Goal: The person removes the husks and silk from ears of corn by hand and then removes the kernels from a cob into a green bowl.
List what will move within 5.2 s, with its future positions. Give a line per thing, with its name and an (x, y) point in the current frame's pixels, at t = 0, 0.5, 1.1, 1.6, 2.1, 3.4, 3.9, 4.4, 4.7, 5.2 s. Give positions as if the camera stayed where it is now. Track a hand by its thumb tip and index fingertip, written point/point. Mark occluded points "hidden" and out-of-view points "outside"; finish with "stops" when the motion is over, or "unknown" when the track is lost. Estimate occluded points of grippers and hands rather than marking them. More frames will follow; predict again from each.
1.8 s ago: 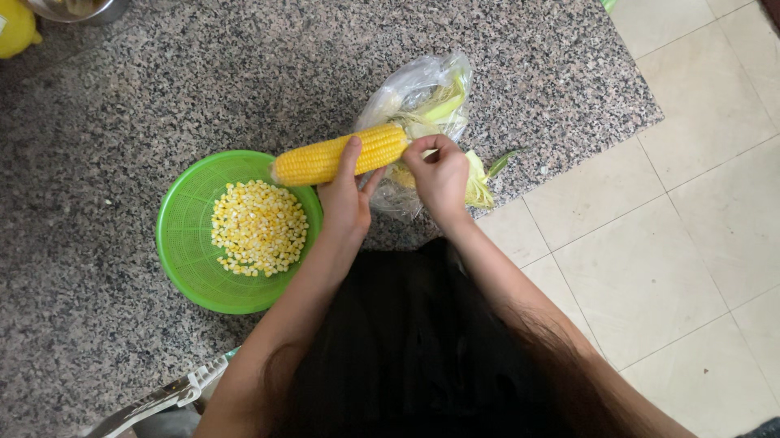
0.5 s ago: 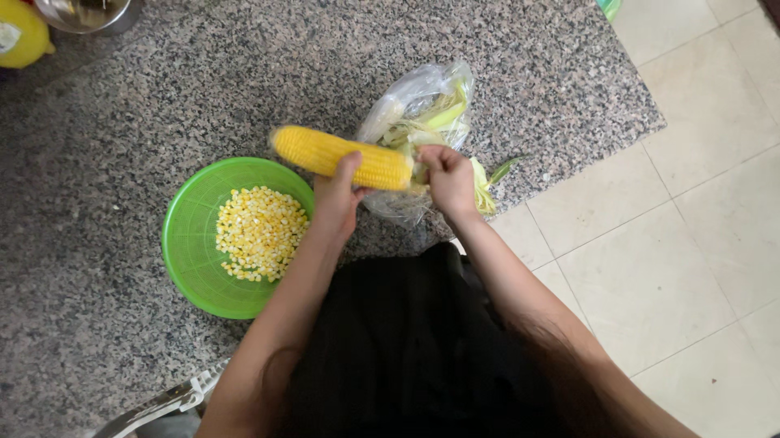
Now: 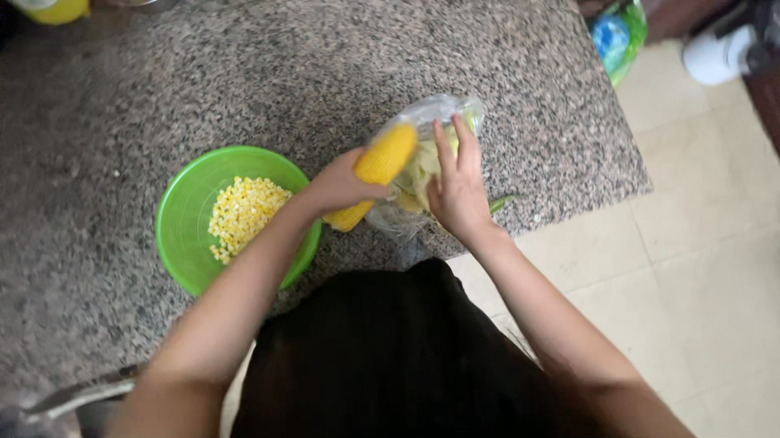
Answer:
tapered yellow corn cob: (373, 175) (411, 174) (405, 161) (377, 158) (278, 237) (205, 246) (203, 246) (202, 246) (195, 245) (200, 241)
blunt yellow corn cob half: hidden hidden hidden (447, 138) (353, 122) (263, 167) stops
left hand: (390, 192)/(382, 160) (405, 203)/(394, 154) (412, 175)/(406, 152) (408, 163)/(384, 153) (261, 230)/(279, 218) (188, 252)/(204, 227) (178, 248)/(202, 229) (181, 241)/(211, 237) (182, 242)/(203, 227) (183, 242)/(208, 232)
right hand: (427, 176)/(434, 125) (424, 197)/(405, 137) (425, 176)/(425, 134) (419, 151)/(445, 103) (334, 126)/(354, 91) (237, 223)/(237, 230) (238, 224)/(238, 228) (238, 230)/(237, 222) (218, 229)/(223, 231) (229, 212)/(229, 222)

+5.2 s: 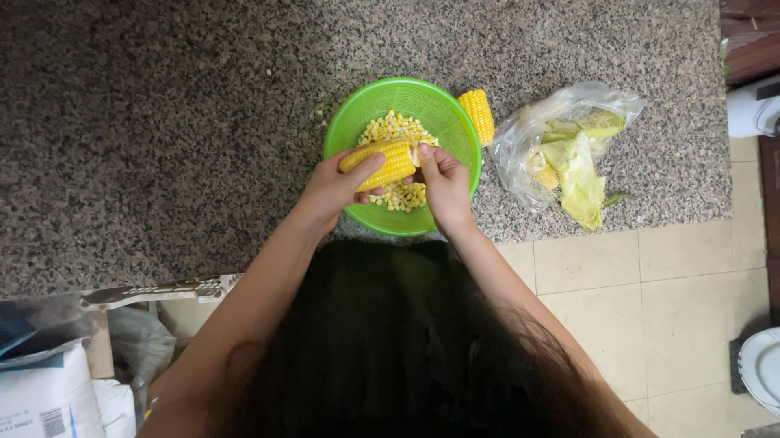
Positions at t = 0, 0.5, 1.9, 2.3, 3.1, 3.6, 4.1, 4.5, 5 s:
left hand: (380, 159)/(384, 156) (390, 171)/(378, 151) (388, 177)/(377, 151) (386, 173)/(375, 147) (391, 173)/(381, 139) (388, 169)/(381, 151) (381, 160)/(383, 161) (379, 157)/(378, 173) (378, 157)/(379, 173)
right hand: (422, 146)/(406, 153) (416, 154)/(404, 158) (413, 147)/(400, 158) (411, 156)/(397, 149) (416, 153)/(398, 144) (412, 148)/(396, 157) (406, 152)/(391, 158) (413, 150)/(396, 159) (406, 162)/(394, 158)

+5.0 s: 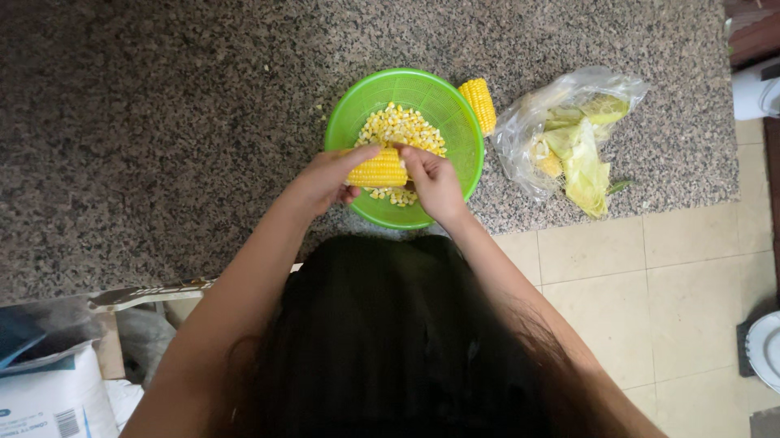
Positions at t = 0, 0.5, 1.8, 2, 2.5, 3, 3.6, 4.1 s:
left hand: (376, 150)/(377, 166) (368, 136)/(374, 158) (374, 141)/(374, 157) (381, 149)/(380, 155) (383, 145)/(381, 151) (376, 148)/(370, 142) (390, 162)/(385, 147) (394, 166)/(386, 147)
right hand: (404, 154)/(392, 151) (413, 155)/(402, 144) (408, 155)/(398, 145) (419, 152)/(407, 150) (417, 150)/(407, 155) (430, 154)/(430, 147) (417, 149)/(402, 143) (436, 144)/(409, 141)

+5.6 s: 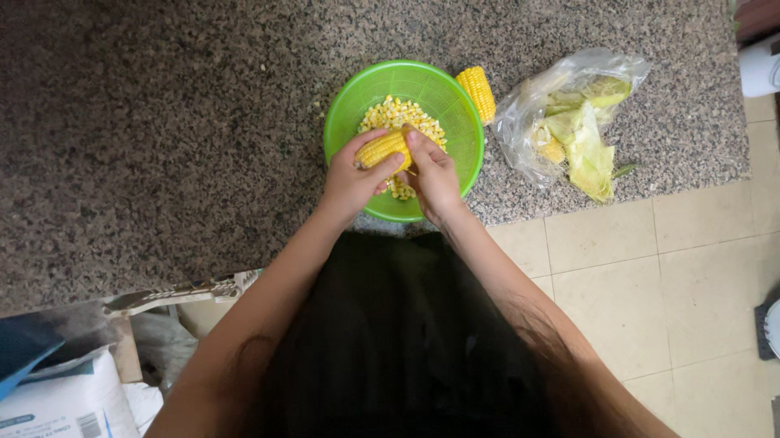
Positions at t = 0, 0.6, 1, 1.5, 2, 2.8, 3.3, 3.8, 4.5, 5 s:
tapered yellow corn cob: (385, 152) (380, 151) (382, 153) (377, 152) (381, 159) (379, 167) (381, 155) stops
left hand: (400, 157)/(390, 135) (386, 148)/(378, 134) (395, 155)/(381, 135) (381, 143)/(374, 138) (382, 153)/(377, 144) (383, 167)/(380, 152) (391, 163)/(382, 138) (395, 161)/(386, 142) (391, 163)/(381, 141) (389, 152)/(381, 137)
right hand: (415, 134)/(401, 130) (416, 141)/(407, 129) (414, 145)/(406, 143) (412, 143)/(406, 130) (418, 145)/(411, 133) (421, 148)/(400, 146) (414, 154)/(401, 134) (410, 140)/(401, 131) (407, 142)/(398, 130) (424, 140)/(405, 134)

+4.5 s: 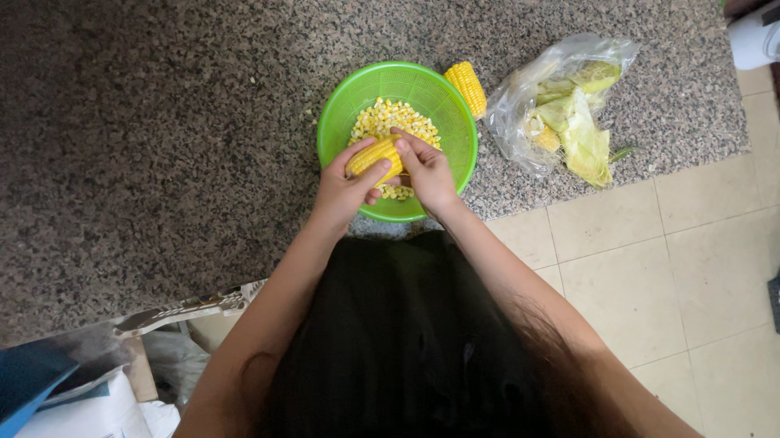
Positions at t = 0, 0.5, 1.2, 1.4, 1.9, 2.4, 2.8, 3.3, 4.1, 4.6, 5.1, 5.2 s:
left hand: (386, 165)/(375, 144) (383, 155)/(374, 140) (364, 153)/(366, 157) (368, 155)/(365, 158) (362, 137)/(367, 156) (375, 155)/(369, 161) (369, 151)/(366, 156) (366, 155)/(360, 148) (382, 167)/(378, 142) (387, 174)/(380, 143) (377, 158)/(376, 142) (379, 158)/(376, 142)
right hand: (401, 143)/(391, 132) (417, 139)/(398, 135) (404, 153)/(397, 136) (398, 165)/(391, 153) (395, 156)/(382, 141) (406, 145)/(386, 154) (401, 151)/(386, 148) (404, 150)/(402, 127) (412, 139)/(394, 135) (404, 148)/(395, 133) (403, 153)/(397, 137) (408, 149)/(398, 137)

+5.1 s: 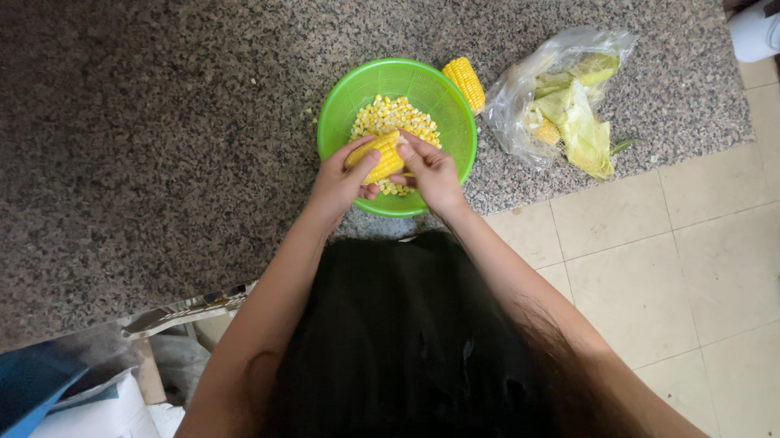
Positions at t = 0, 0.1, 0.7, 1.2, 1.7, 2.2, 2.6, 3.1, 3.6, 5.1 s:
tapered yellow corn cob: (377, 158) (378, 157) (384, 162) (402, 155) (399, 156) (379, 158) (373, 162) (374, 150) (377, 154) (378, 146)
left hand: (376, 155)/(375, 139) (378, 154)/(376, 140) (392, 171)/(386, 144) (397, 148)/(396, 138) (401, 147)/(394, 141) (382, 144)/(384, 144) (370, 144)/(374, 150) (374, 143)/(379, 134) (383, 152)/(385, 138) (381, 156)/(383, 127)
right hand: (402, 149)/(396, 134) (407, 145)/(397, 134) (411, 149)/(397, 144) (428, 149)/(418, 127) (422, 142)/(413, 131) (403, 173)/(392, 143) (404, 158)/(389, 143) (397, 139)/(398, 125) (401, 137)/(398, 133) (403, 143)/(396, 117)

